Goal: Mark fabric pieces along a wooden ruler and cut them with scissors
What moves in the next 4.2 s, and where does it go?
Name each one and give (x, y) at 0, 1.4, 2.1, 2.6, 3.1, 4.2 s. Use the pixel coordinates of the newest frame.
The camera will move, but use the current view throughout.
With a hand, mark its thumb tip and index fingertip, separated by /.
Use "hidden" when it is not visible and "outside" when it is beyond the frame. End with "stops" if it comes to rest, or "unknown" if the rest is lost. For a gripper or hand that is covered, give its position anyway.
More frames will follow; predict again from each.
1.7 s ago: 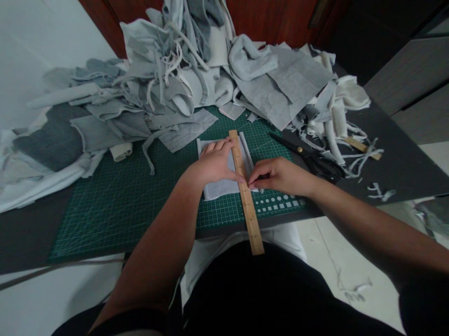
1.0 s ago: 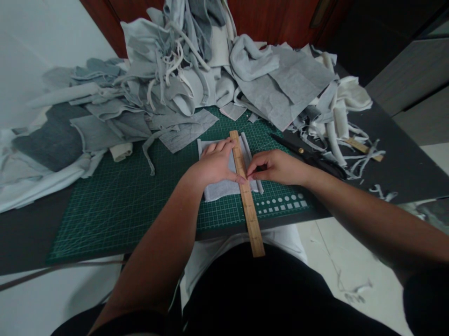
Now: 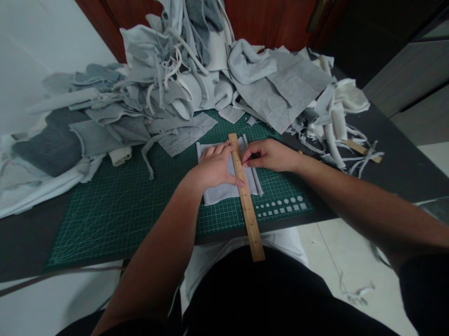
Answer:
wooden ruler: (246, 196) (244, 196) (244, 196) (244, 196) (244, 196) (225, 200)
small pink tailor's chalk: (243, 164) (240, 145) (237, 138) (237, 134) (253, 146) (261, 155)
left hand: (243, 186)/(235, 146) (243, 186)/(236, 144) (242, 186)/(234, 145) (241, 186)/(233, 145) (240, 182)/(239, 158) (205, 150)/(201, 147)
right hand: (244, 166)/(242, 166) (240, 147)/(237, 147) (238, 139)/(235, 139) (238, 133)/(236, 135) (251, 144)/(256, 149) (260, 157)/(261, 157)

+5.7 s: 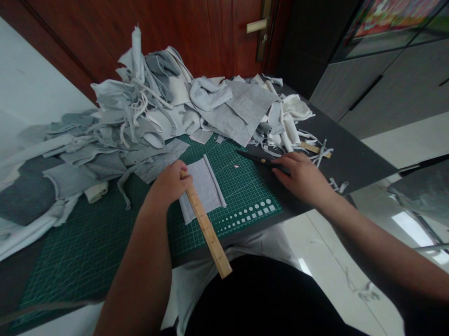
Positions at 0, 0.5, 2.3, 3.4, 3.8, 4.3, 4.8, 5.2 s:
wooden ruler: (206, 224) (205, 224) (205, 218) (206, 221) (209, 219) (208, 216) (207, 216) (205, 213)
black tailor scissors: (272, 165) hidden (283, 174) (224, 177) (243, 212) (262, 270) (249, 260) (243, 247)
small pink tailor's chalk: (236, 166) (228, 165) hidden hidden hidden (206, 144) stops
left hand: (188, 176)/(187, 170) (187, 176)/(187, 171) (196, 184)/(193, 172) (208, 209)/(207, 201) (217, 207)/(213, 207) (203, 210)/(200, 211) (208, 213)/(205, 212) (210, 210)/(209, 206)
right hand: (272, 170)/(267, 164) (234, 166)/(228, 167) (297, 192)/(297, 191) (224, 198)/(228, 192) (240, 232)/(250, 237) (272, 328)/(284, 314) (244, 302)/(257, 295) (237, 279)/(253, 280)

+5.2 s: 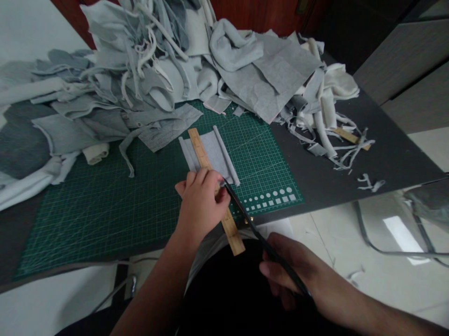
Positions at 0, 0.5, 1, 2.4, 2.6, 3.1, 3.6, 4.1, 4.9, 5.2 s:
wooden ruler: (216, 192) (215, 192) (216, 192) (216, 191) (219, 194) (219, 196) (221, 199) (220, 201) stops
black tailor scissors: (258, 234) (257, 227) (254, 225) (249, 223) (251, 219) (247, 216) (247, 212) (245, 206) (243, 197) (243, 194)
left hand: (221, 189)/(221, 185) (220, 185)/(222, 190) (221, 186)/(224, 191) (224, 187)/(228, 192) (226, 188)/(229, 194) (227, 190)/(229, 196) (231, 192)/(233, 197) (229, 193)/(233, 196) (225, 189)/(227, 185) (224, 190)/(228, 177)
right hand: (254, 268)/(266, 268) (250, 256)/(263, 258) (247, 253)/(263, 258) (244, 256)/(253, 249) (247, 252)/(252, 243) (245, 248)/(252, 242) (249, 241)/(257, 236) (246, 234)/(254, 229) (242, 223)/(252, 219) (245, 224)/(251, 217)

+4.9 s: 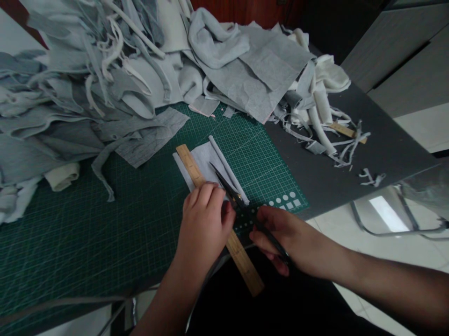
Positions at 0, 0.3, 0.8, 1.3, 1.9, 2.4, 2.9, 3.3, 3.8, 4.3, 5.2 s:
wooden ruler: (218, 219) (218, 219) (218, 219) (218, 220) (219, 220) (219, 221) (219, 220) (219, 221) (219, 221) (219, 221) (206, 223)
black tailor scissors: (247, 212) (246, 208) (240, 202) (235, 196) (233, 189) (230, 185) (229, 184) (226, 180) (223, 176) (219, 168) (268, 169)
light gray fabric rectangle: (206, 175) (204, 175) (203, 175) (202, 174) (202, 174) (200, 173) (199, 173) (199, 173) (199, 173) (199, 173) (189, 194)
left hand: (225, 203)/(227, 199) (224, 204)/(226, 189) (224, 204)/(227, 195) (224, 204)/(227, 192) (226, 205)/(227, 194) (227, 204)/(226, 193) (227, 204)/(227, 192) (228, 205)/(227, 195) (227, 204)/(228, 192) (226, 205)/(228, 191) (173, 194)/(171, 182)
right hand: (249, 244)/(260, 237) (254, 246)/(258, 235) (243, 232)/(251, 228) (235, 225)/(246, 221) (226, 214)/(245, 214) (233, 210)/(243, 212) (226, 209)/(241, 209) (229, 202)/(238, 202) (226, 197)/(235, 196) (222, 189)/(230, 188) (277, 198)/(283, 190)

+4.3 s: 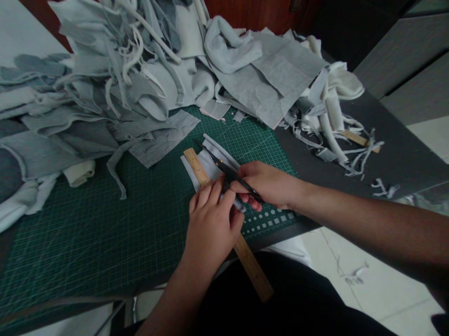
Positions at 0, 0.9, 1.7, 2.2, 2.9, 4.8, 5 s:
wooden ruler: (227, 224) (212, 224) (214, 227) (219, 225) (214, 191) (232, 200) (231, 200)
black tailor scissors: (229, 172) (282, 174) (294, 178) stops
light gray fabric rectangle: (209, 175) (197, 195) (199, 196) (200, 195) (140, 202) (250, 63) (248, 69)
left hand: (234, 208)/(237, 195) (184, 195)/(182, 183) (201, 191)/(200, 161) (183, 198)/(180, 187) (94, 207)/(102, 193) (233, 198)/(237, 181) (239, 196)/(242, 180)
right hand: (232, 193)/(240, 192) (288, 205)/(294, 197) (318, 193)/(303, 178) (301, 199)/(288, 183) (251, 227)/(249, 220) (266, 38)/(263, 33) (265, 46)/(280, 11)

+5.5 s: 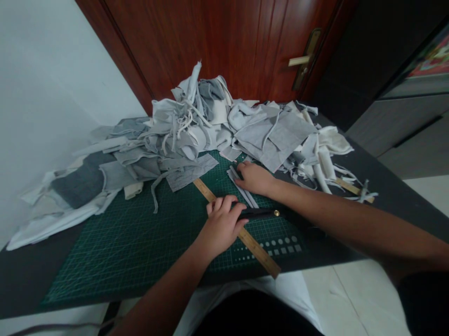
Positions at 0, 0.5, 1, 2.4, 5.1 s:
black tailor scissors: (284, 215) (284, 215) (279, 212) (292, 204) (295, 215)
narrow light gray fabric strip: (243, 188) (314, 129) (325, 156) stops
dark gray fabric piece: (79, 182) (79, 182) (79, 182) (76, 180) (212, 235)
left hand: (243, 221)/(244, 210) (238, 219)/(241, 213) (235, 214)/(238, 209) (100, 188)/(72, 190) (229, 217)/(223, 199)
right hand: (235, 179)/(238, 173) (318, 113)/(317, 114) (280, 236)/(269, 204) (287, 208)/(289, 198) (213, 188)/(207, 198)

